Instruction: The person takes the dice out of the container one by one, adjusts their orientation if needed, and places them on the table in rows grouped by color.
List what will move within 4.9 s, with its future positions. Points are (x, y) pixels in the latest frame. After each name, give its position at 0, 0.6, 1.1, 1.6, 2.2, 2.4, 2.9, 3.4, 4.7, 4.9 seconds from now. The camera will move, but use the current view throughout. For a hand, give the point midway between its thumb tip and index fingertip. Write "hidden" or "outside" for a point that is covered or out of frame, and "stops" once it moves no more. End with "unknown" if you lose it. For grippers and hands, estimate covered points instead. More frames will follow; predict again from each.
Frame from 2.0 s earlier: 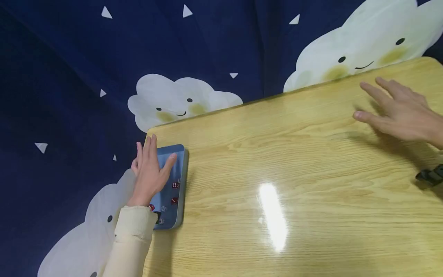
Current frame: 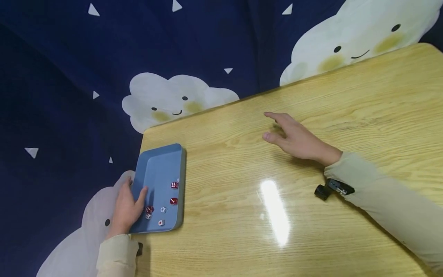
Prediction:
blue plastic tray: (159, 189) (158, 188) (159, 188) (162, 187) (174, 181) (177, 178) (194, 166) (213, 160) (253, 149) (256, 149)
red die: (174, 185) (174, 185) (174, 185) (180, 182) (191, 178) (195, 174) (211, 163) (229, 155) (269, 146) (271, 145)
red die: (174, 201) (174, 201) (174, 201) (180, 198) (192, 194) (196, 190) (212, 178) (233, 170) (274, 161) (276, 160)
left hand: (138, 182) (135, 186) (136, 186) (140, 185) (152, 178) (155, 175) (170, 165) (188, 159) (223, 149) (225, 148)

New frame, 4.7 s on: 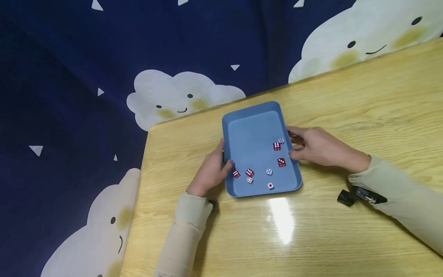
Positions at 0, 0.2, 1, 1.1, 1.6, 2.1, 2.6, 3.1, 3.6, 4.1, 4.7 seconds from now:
left hand: (229, 148) (231, 148) (229, 131) (231, 133) (233, 136) (229, 133) (231, 138) (228, 143) stops
right hand: (288, 139) (290, 139) (292, 132) (292, 132) (290, 130) (282, 129) (274, 136) (275, 140) (275, 144) stops

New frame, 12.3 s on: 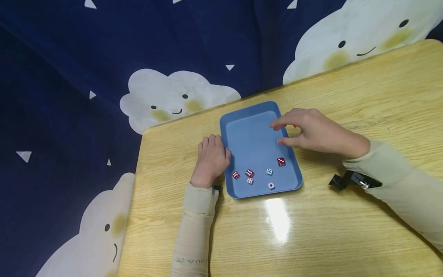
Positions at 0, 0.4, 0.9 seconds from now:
right hand: (277, 137) (274, 149) (275, 159)

